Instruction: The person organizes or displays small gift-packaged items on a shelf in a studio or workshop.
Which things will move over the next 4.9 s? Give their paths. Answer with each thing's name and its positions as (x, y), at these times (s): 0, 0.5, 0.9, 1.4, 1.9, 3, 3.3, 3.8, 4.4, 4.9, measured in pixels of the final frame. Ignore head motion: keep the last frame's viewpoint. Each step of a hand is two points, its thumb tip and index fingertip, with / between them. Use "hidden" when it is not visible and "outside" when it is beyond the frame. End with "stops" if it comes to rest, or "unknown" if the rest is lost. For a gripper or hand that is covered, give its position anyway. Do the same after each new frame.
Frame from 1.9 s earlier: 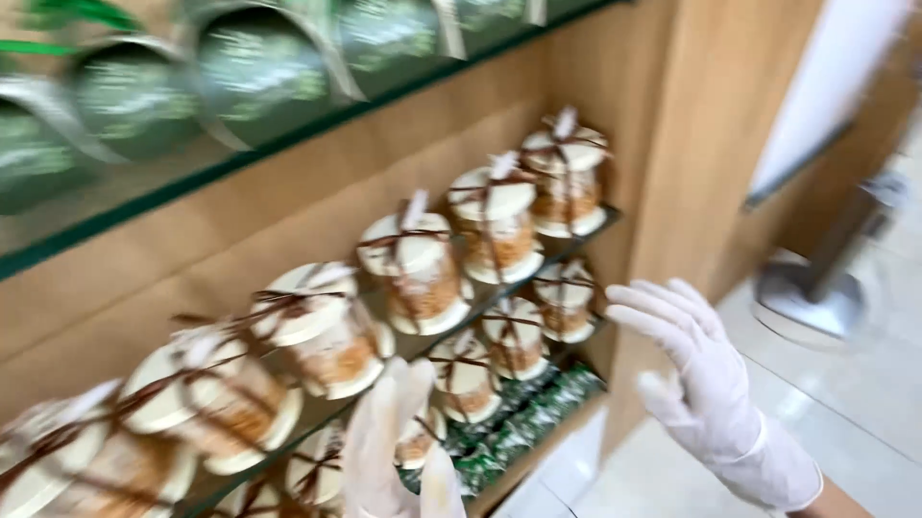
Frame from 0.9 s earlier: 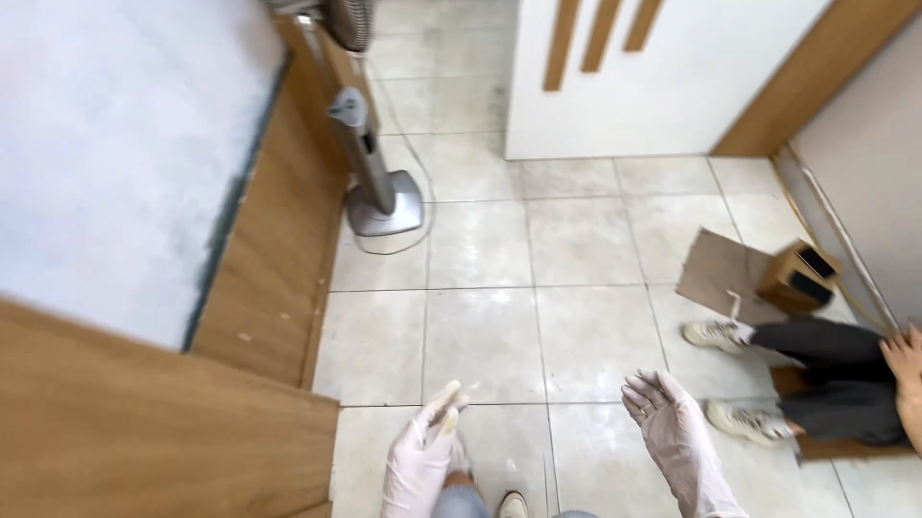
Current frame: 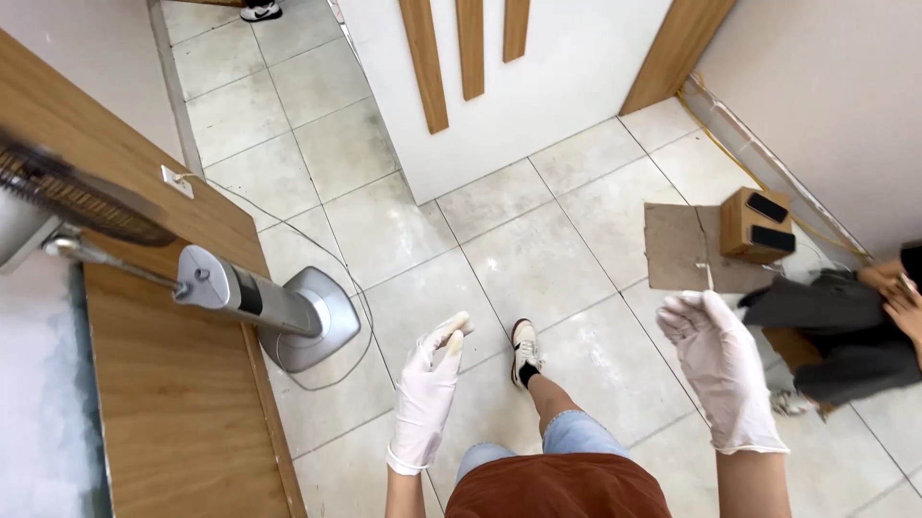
left hand: (457, 337)/(459, 317) (349, 108)/(344, 94) outside outside outside outside outside outside outside outside
right hand: (709, 295)/(688, 302) (587, 42)/(575, 51) outside outside outside outside outside outside outside outside

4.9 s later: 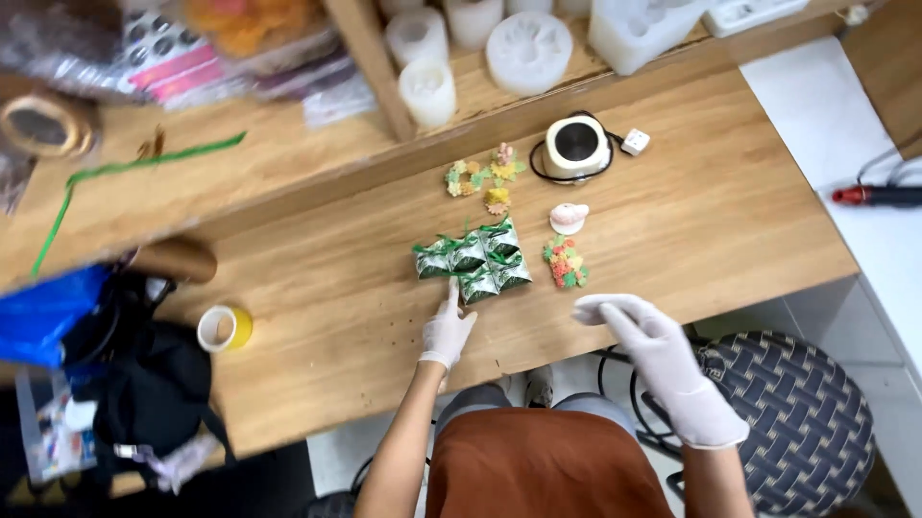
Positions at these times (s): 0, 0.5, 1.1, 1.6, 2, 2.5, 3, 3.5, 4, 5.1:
green and white leaf-print gift box with ribbon: (477, 282) (474, 273) (489, 305) (641, 400) outside outside outside outside outside outside
left hand: (474, 318)/(452, 282) (472, 290)/(459, 257) (480, 321)/(477, 280) (609, 398)/(644, 326) outside outside outside outside outside unknown
right hand: (603, 312)/(582, 307) (661, 337)/(639, 329) (645, 415)/(623, 400) (683, 461)/(700, 424) outside outside outside outside outside outside

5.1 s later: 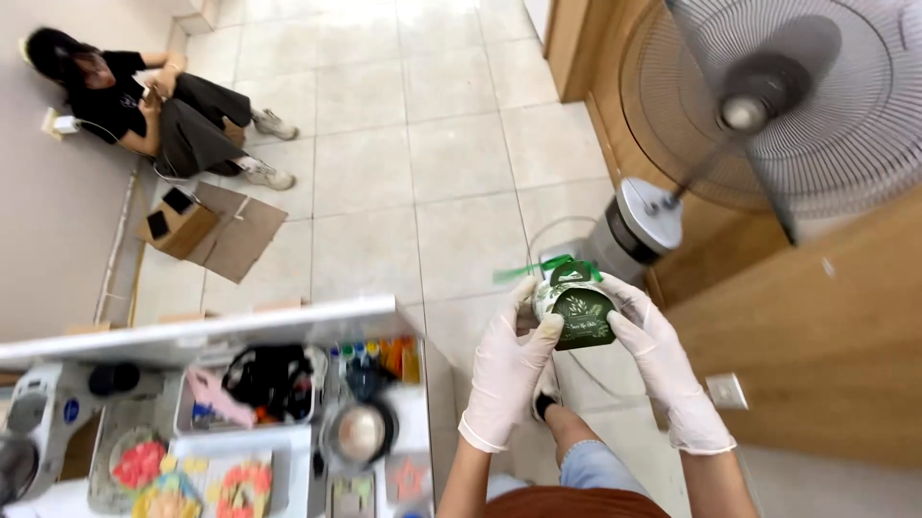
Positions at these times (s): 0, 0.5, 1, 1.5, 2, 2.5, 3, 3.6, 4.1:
green and white leaf-print gift box with ribbon: (576, 307) (453, 49) outside outside outside outside outside outside outside
left hand: (560, 319)/(535, 282) (444, 51)/(421, 42) (395, 0)/(392, 7) outside outside outside outside outside outside
right hand: (608, 318)/(602, 279) (478, 46)/(465, 33) outside outside outside outside outside outside outside

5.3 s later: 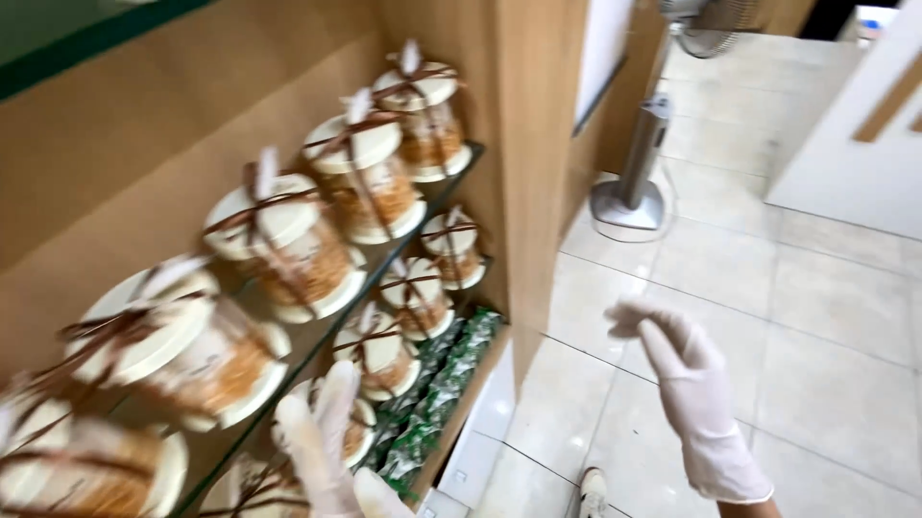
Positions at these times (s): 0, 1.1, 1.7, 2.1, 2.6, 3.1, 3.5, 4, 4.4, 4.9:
left hand: (408, 488)/(368, 408) (844, 251)/(811, 220) outside outside outside outside outside outside outside outside
right hand: (648, 329)/(634, 306) (916, 299)/(889, 302) outside outside outside outside outside outside outside outside

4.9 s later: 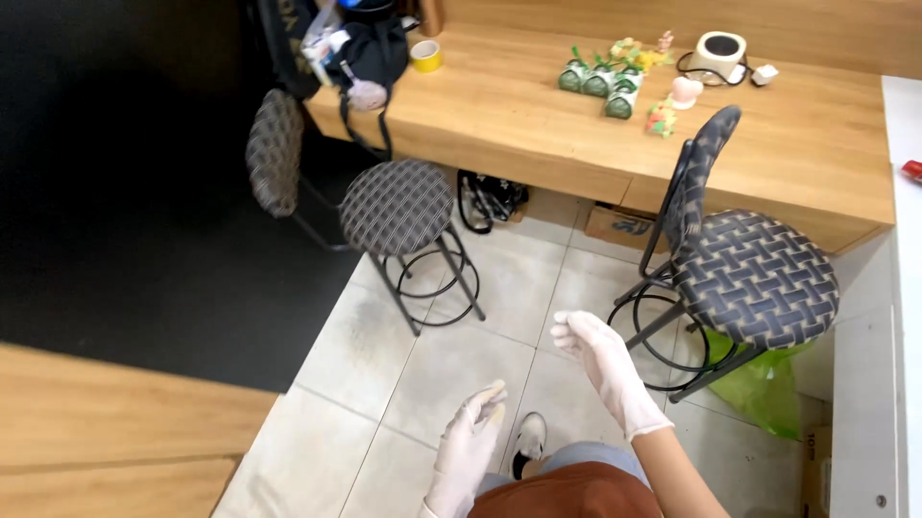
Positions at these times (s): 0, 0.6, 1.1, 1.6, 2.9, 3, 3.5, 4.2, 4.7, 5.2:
green and white leaf-print gift box with ribbon: (621, 101) (621, 101) (621, 101) (621, 101) (853, 261) (842, 361) outside outside hidden hidden
left hand: (499, 422)/(500, 389) (553, 178)/(559, 176) (598, 122)/(602, 91) (612, 111)/(619, 80) (805, 248)/(877, 197) (815, 341)/(918, 318) outside unknown
right hand: (576, 322)/(560, 323) (686, 165)/(670, 166) (703, 91)/(688, 95) (713, 128)/(701, 130) (738, 471)/(737, 449) (751, 506)/(756, 490) outside unknown

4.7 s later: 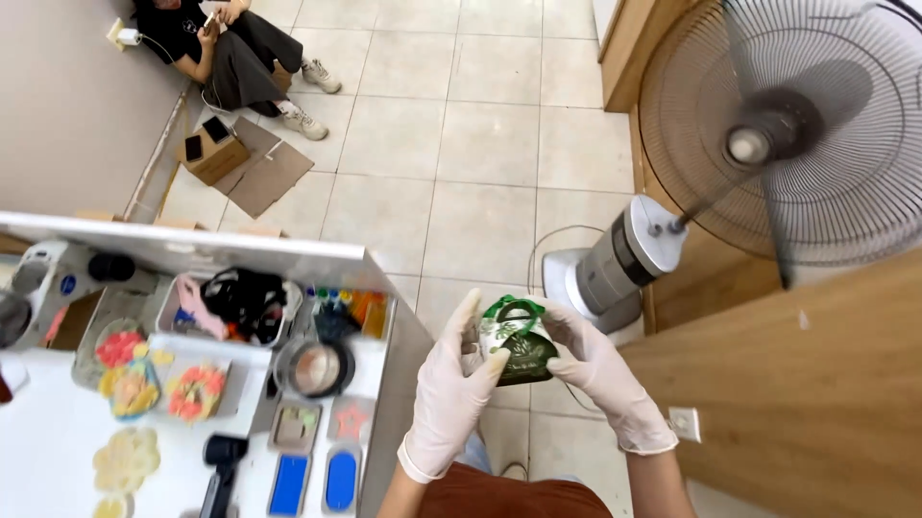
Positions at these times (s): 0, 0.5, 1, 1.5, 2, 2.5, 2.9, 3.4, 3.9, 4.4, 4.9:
green and white leaf-print gift box with ribbon: (517, 344) (435, 127) (437, 58) outside outside outside outside outside outside outside outside
left hand: (508, 354)/(474, 292) (413, 121)/(403, 117) (423, 88)/(414, 88) outside outside outside outside outside outside outside outside
right hand: (550, 366)/(536, 302) (449, 99)/(438, 82) outside outside outside outside outside outside outside outside outside

